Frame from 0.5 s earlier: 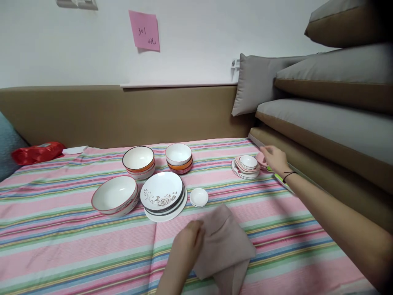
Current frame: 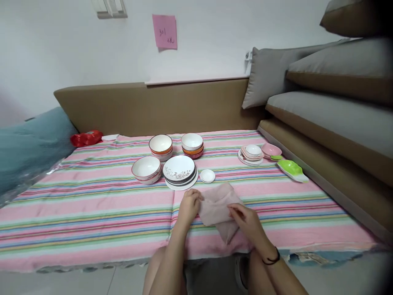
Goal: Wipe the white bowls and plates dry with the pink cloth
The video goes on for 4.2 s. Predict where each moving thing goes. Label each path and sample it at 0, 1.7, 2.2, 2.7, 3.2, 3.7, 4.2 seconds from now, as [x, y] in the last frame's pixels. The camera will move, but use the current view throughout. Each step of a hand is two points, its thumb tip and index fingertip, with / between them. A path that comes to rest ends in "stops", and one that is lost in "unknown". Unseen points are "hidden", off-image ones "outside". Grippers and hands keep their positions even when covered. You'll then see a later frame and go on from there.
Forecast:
pink cloth: [220, 210] [222, 212] [222, 212] [225, 224] [219, 238] [228, 267] [224, 282]
left hand: [196, 202]/[205, 201] [213, 245]/[218, 227] [212, 248]/[219, 229] [208, 235]/[212, 226] [210, 228]/[209, 228] [226, 261]/[223, 258] [214, 258]/[223, 260]

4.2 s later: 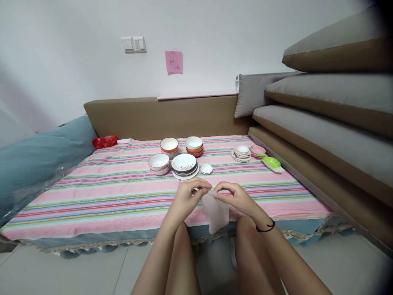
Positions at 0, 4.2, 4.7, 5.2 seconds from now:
pink cloth: [215, 211] [227, 190] [220, 188] [211, 179]
small white dish: [206, 169] [227, 167] [229, 170] [225, 168]
left hand: [209, 190]/[213, 191] [229, 174]/[228, 161] unknown
right hand: [215, 194]/[215, 195] [228, 168]/[223, 171] stops

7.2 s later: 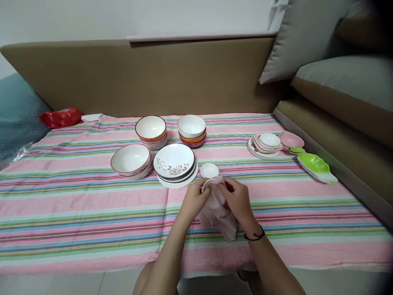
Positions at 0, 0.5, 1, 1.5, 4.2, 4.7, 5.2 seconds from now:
left hand: [211, 187]/[216, 182] [211, 192]/[221, 184] [211, 191]/[220, 189] [208, 182]/[214, 180] [209, 185]/[210, 189] [210, 181]/[212, 185] [212, 183]/[217, 183]
right hand: [219, 183]/[216, 182] [223, 181]/[220, 175] [234, 177]/[233, 173] [219, 185]/[216, 177] [228, 199]/[224, 185] [216, 182]/[212, 179] [219, 181]/[213, 177]

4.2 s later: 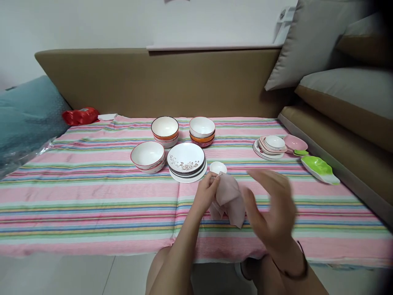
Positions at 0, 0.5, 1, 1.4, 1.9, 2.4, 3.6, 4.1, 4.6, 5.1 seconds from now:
small white dish: hidden hidden hidden hidden [219, 178] [218, 178] [222, 181] [223, 179] [225, 181] [221, 170]
left hand: [221, 177]/[221, 182] [220, 175]/[221, 179] [222, 177]/[227, 178] [221, 176]/[224, 176] [220, 174]/[216, 169] [217, 170]/[217, 172] [219, 173]/[222, 173] [219, 172]/[221, 170] [222, 174]/[224, 172] [218, 169]/[216, 164]
right hand: [240, 186]/[237, 173] [226, 176]/[222, 173] [229, 175]/[223, 171] [229, 174]/[226, 168] [227, 174]/[223, 175] [228, 172]/[227, 179] [231, 172]/[229, 166] [227, 172]/[227, 169] [226, 173]/[225, 173] [225, 172]/[225, 172]

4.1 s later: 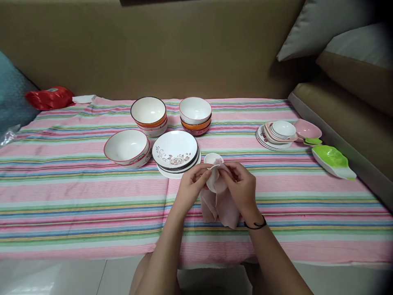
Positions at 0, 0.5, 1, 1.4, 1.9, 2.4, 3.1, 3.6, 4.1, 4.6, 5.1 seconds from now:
small white dish: [217, 179] [219, 181] [215, 167] [220, 175] [219, 176] [218, 167] [213, 173] [216, 171] [216, 178] [218, 168] [212, 182]
left hand: [212, 170]/[215, 168] [216, 173]/[219, 169] [210, 168]/[209, 160] [216, 172]/[218, 165] [215, 172]/[216, 166] [213, 173]/[213, 163] [206, 167]/[210, 163] [211, 170]/[212, 164] [210, 167]/[213, 164] [217, 176]/[214, 163] [210, 168]/[210, 182]
right hand: [222, 170]/[222, 165] [221, 171]/[220, 169] [220, 169]/[220, 168] [226, 168]/[226, 170] [223, 169]/[222, 167] [222, 171]/[224, 173] [219, 171]/[227, 180] [220, 170]/[227, 178] [221, 169]/[233, 181] [224, 167]/[231, 178] [216, 172]/[229, 184]

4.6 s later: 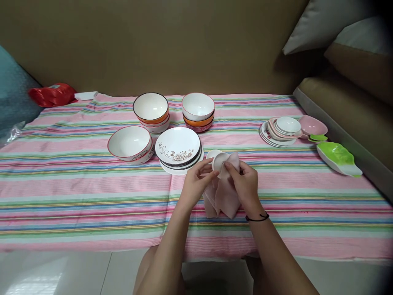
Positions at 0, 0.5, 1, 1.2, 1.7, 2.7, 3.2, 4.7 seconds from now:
small white dish: [220, 164] [215, 177] [215, 166] [216, 166] [219, 165] [225, 164] [220, 176] [217, 168]
left hand: [220, 172]/[217, 159] [213, 163]/[213, 177] [209, 163]/[207, 159] [211, 165]/[208, 159] [215, 166]/[212, 159] [220, 171]/[218, 161] [216, 166]/[222, 164] [213, 163]/[214, 158]
right hand: [227, 163]/[233, 174] [219, 168]/[232, 180] [221, 166]/[228, 176] [220, 167]/[224, 172] [225, 165]/[229, 173] [229, 162]/[227, 163] [226, 166]/[223, 161] [223, 166]/[223, 169]

